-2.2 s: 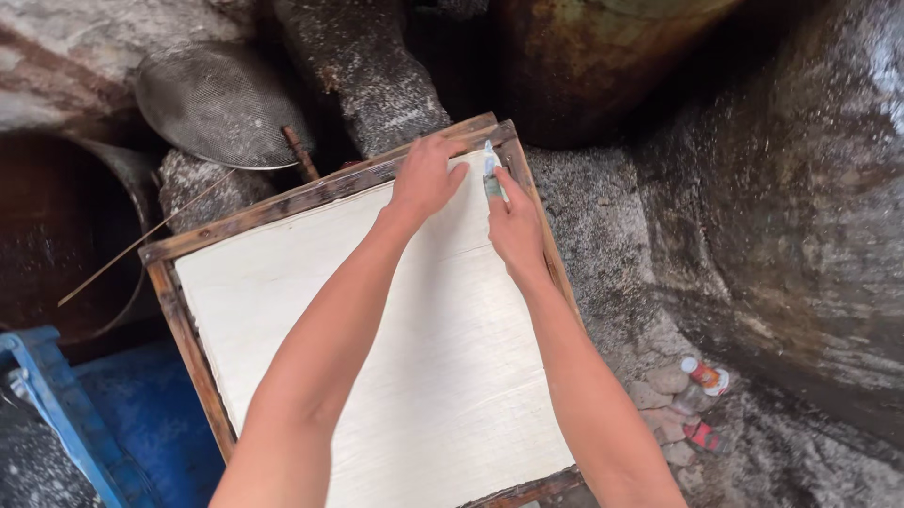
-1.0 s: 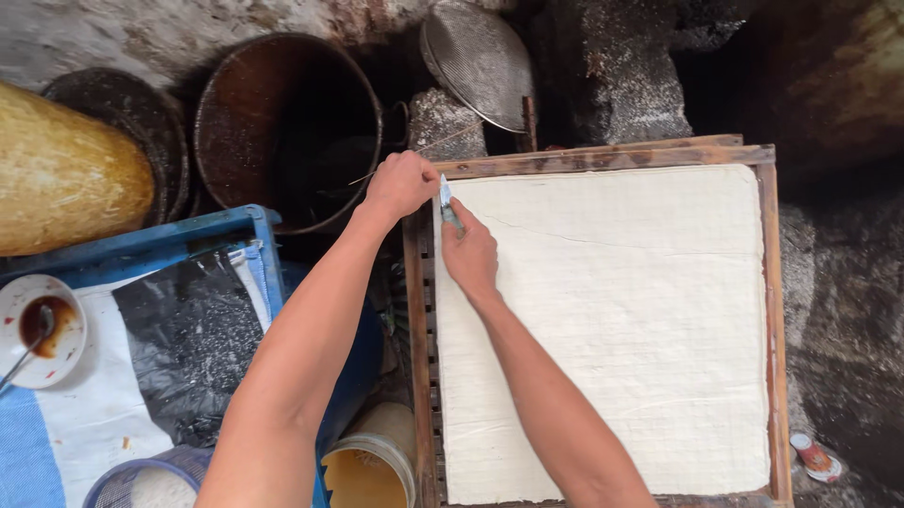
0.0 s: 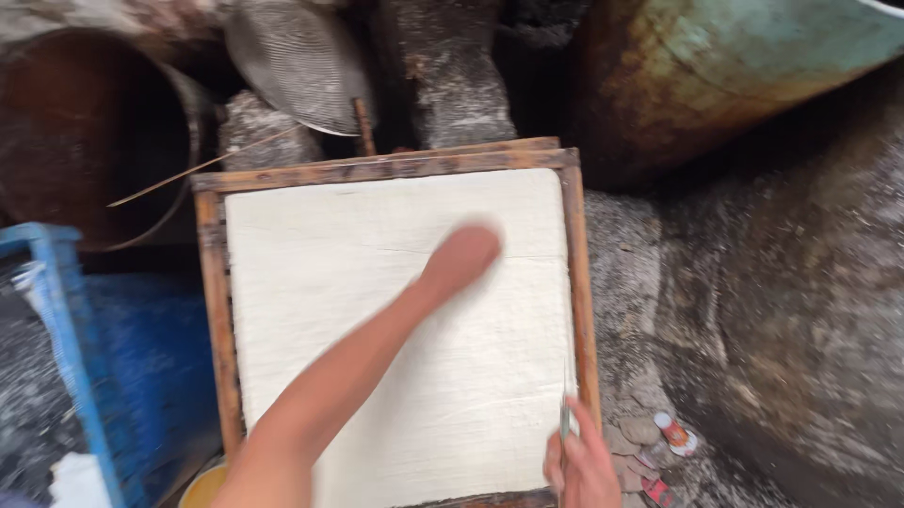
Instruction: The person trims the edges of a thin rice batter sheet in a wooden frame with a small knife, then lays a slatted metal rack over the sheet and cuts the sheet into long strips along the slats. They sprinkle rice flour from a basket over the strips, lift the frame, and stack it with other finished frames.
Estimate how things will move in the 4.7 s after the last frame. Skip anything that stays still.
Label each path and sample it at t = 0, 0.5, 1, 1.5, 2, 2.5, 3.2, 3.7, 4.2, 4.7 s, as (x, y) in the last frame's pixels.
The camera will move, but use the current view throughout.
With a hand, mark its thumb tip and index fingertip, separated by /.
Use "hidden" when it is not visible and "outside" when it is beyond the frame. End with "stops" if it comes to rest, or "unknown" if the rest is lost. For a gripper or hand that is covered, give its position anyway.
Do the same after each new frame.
small knife with wooden handle: (565, 418) (275, 225) (280, 220) (303, 362) outside (327, 269) (320, 436) (495, 348) (511, 228) (508, 297)
left hand: (495, 250)/(492, 252) (258, 250)/(234, 232) (252, 211)/(252, 203) (278, 352)/(273, 346) outside/(305, 503) (316, 492)/(289, 478) (326, 462)/(301, 438) (416, 419)/(414, 388) (365, 359)/(360, 331) (519, 250)/(519, 208)
right hand: (570, 436)/(564, 402) (291, 241)/(278, 217) (289, 230)/(281, 209) (307, 372)/(298, 350) outside/(310, 504) (332, 273)/(326, 271) (343, 424)/(322, 399) (482, 364)/(505, 351) (531, 207)/(514, 205) (528, 277)/(513, 273)

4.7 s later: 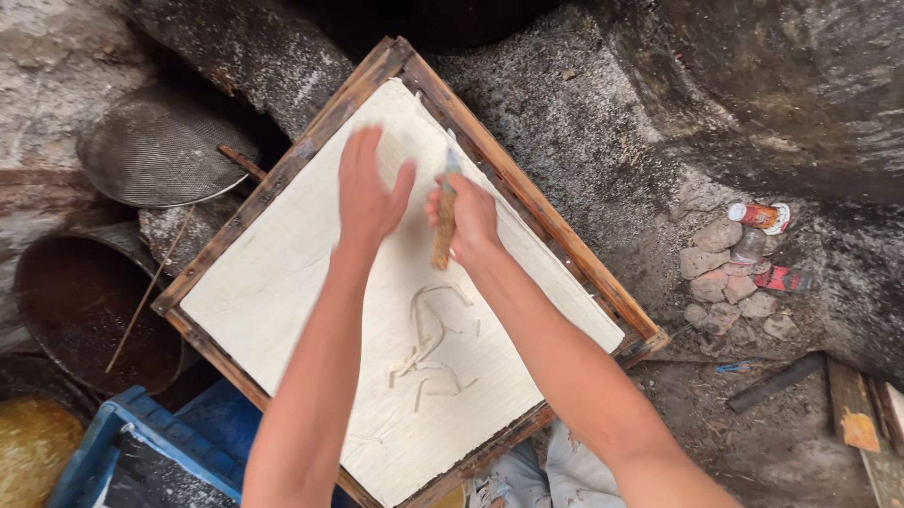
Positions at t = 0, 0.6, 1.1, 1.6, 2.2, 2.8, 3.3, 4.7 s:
small knife with wooden handle: (446, 206) (549, 328) (645, 400) (615, 367) (593, 373) (508, 433) (425, 496) (495, 334)
left hand: (410, 163)/(377, 125) (542, 227)/(531, 214) (543, 324)/(556, 318) (547, 384)/(538, 359) (564, 351)/(569, 338) (487, 409)/(489, 402) (406, 477)/(404, 473) (459, 387)/(444, 364)
right hand: (450, 176)/(438, 180) (553, 304)/(537, 303) (645, 387)/(638, 368) (604, 371)/(616, 348) (578, 374)/(589, 357) (503, 431)/(508, 413) (429, 493)/(425, 473) (495, 332)/(485, 304)

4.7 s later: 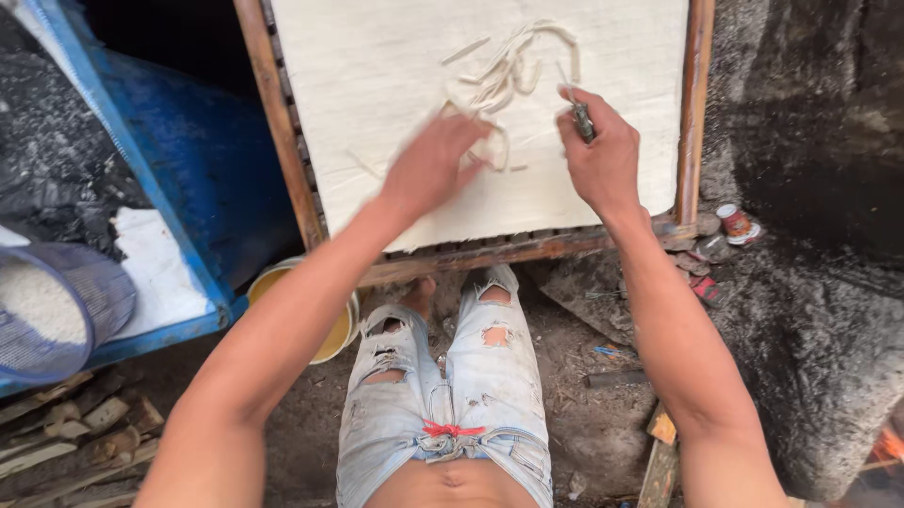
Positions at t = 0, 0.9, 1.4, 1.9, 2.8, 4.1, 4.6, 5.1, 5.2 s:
small knife with wooden handle: (581, 116) (663, 121) (663, 121) (663, 121) (663, 121) (663, 121) (649, 85) outside outside
slatted metal rack: hidden hidden hidden hidden (257, 189) (276, 233) (231, 219) (99, 180) (242, 79)
bunch of thin rice sheet trimmings: (501, 82) (451, 123) (480, 161) (460, 152) (217, 349) hidden hidden hidden hidden
left hand: (482, 170)/(480, 140) (467, 137)/(413, 103) (493, 165)/(472, 102) (462, 173)/(437, 87) (393, 352)/(386, 347) (296, 259)/(298, 273) unknown
right hand: (562, 128)/(570, 95) (464, 138)/(452, 106) (493, 181)/(473, 139) (466, 214)/(460, 114) (248, 354)/(239, 342) (535, 183)/(520, 154) (646, 112)/(666, 78) outside outside

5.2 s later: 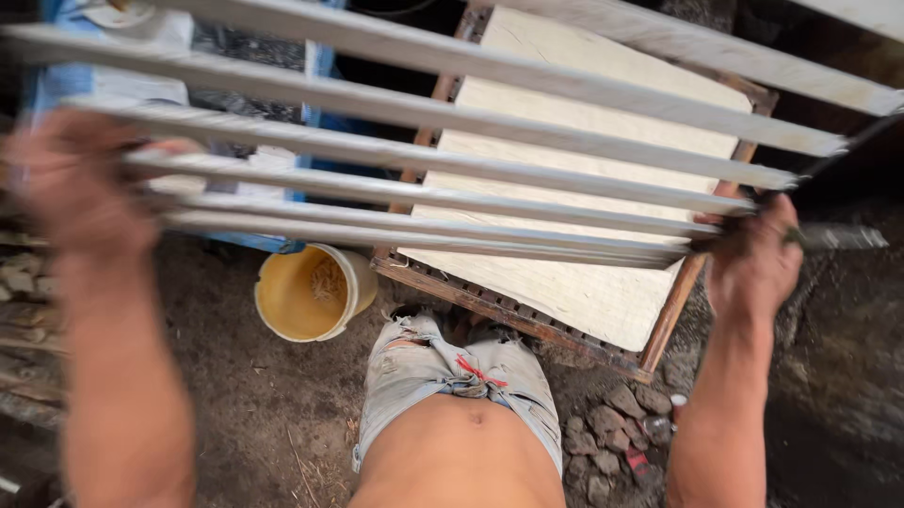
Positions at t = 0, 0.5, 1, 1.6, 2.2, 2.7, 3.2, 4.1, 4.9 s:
small knife with wooden handle: (805, 236) (697, 317) (660, 351) (655, 366) (649, 351) (656, 349) (591, 336) (457, 226) (713, 346)
slatted metal rack: (466, 134) (565, 186) (556, 198) (557, 206) (556, 209) (564, 207) (563, 180) (576, 172) (576, 172)
left hand: (117, 126)/(138, 136) (392, 183)/(387, 179) (394, 251)/(391, 217) (394, 258)/(400, 228) (393, 256)/(399, 228) (399, 257)/(405, 228) (488, 297)/(491, 278) (506, 300)/(499, 278) (500, 306)/(492, 282)
right hand: (774, 216)/(755, 195) (691, 302)/(688, 299) (659, 348)/(666, 323) (638, 369)/(648, 337) (633, 360)/(649, 335) (638, 358)/(653, 332) (596, 323)/(593, 299) (436, 235)/(431, 226) (670, 344)/(663, 332)

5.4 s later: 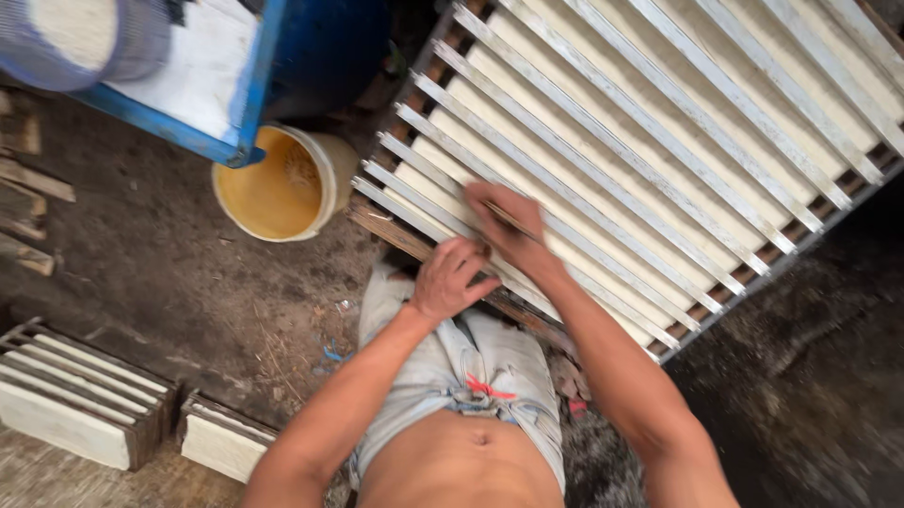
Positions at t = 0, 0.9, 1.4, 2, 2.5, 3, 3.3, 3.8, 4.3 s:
small knife with wooden handle: (506, 219) (579, 239) (541, 147) (786, 346) (547, 135) (739, 235) (520, 70) (820, 281) (616, 100)
left hand: (495, 280)/(485, 255) (496, 286)/(491, 219) (522, 270)/(518, 200) (527, 272)/(528, 189) (541, 253)/(541, 192) (545, 252)/(553, 183) (554, 245)/(552, 184) (556, 243)/(576, 165) (554, 244)/(570, 170)
right hand: (483, 209)/(479, 197) (554, 229)/(552, 215) (511, 146)/(515, 131) (732, 321)/(729, 303) (523, 128)/(520, 114) (692, 224)/(694, 208) (508, 70)/(508, 54) (766, 261)/(767, 248) (590, 93)/(590, 84)

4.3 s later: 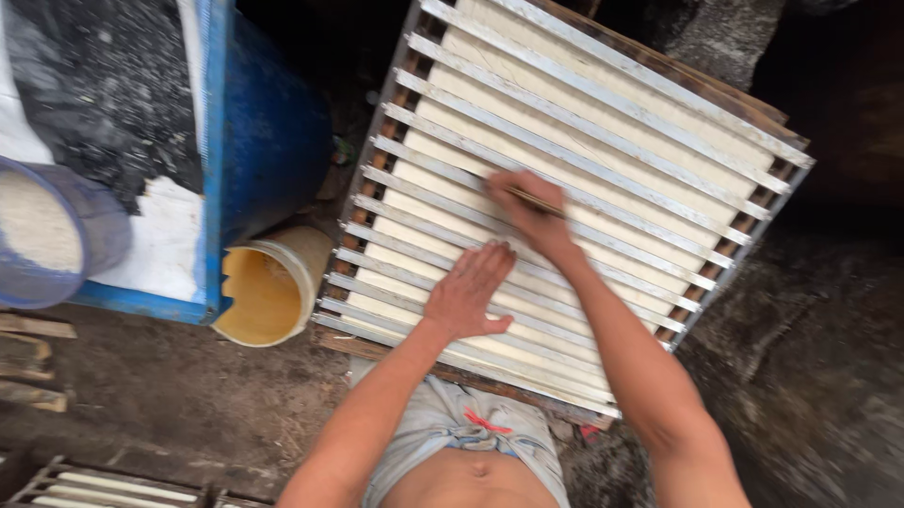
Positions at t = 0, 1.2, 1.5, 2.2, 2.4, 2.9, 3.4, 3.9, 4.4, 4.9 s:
small knife with wooden handle: (525, 198) (796, 277) (575, 117) (802, 208) (584, 79) (773, 185) (522, 6) (860, 188) (688, 98) outside
slatted metal rack: (551, 205) (551, 205) (551, 205) (551, 205) (551, 205) (551, 205) (551, 205) (551, 205) (551, 225) (595, 273)
left hand: (509, 318)/(507, 251) (511, 317)/(511, 251) (508, 317)/(508, 252) (508, 315)/(507, 249) (505, 317)/(504, 251) (507, 315)/(507, 252) (507, 316)/(507, 253) (504, 317)/(503, 255) (454, 366)/(476, 319) (453, 362)/(488, 337)
right hand: (502, 195)/(500, 188) (746, 262)/(745, 253) (536, 117)/(535, 109) (734, 204)/(736, 198) (542, 80)/(542, 71) (715, 177)/(716, 174) (496, 14)/(498, 7) (794, 174)/(800, 170) (661, 96)/(676, 83) outside

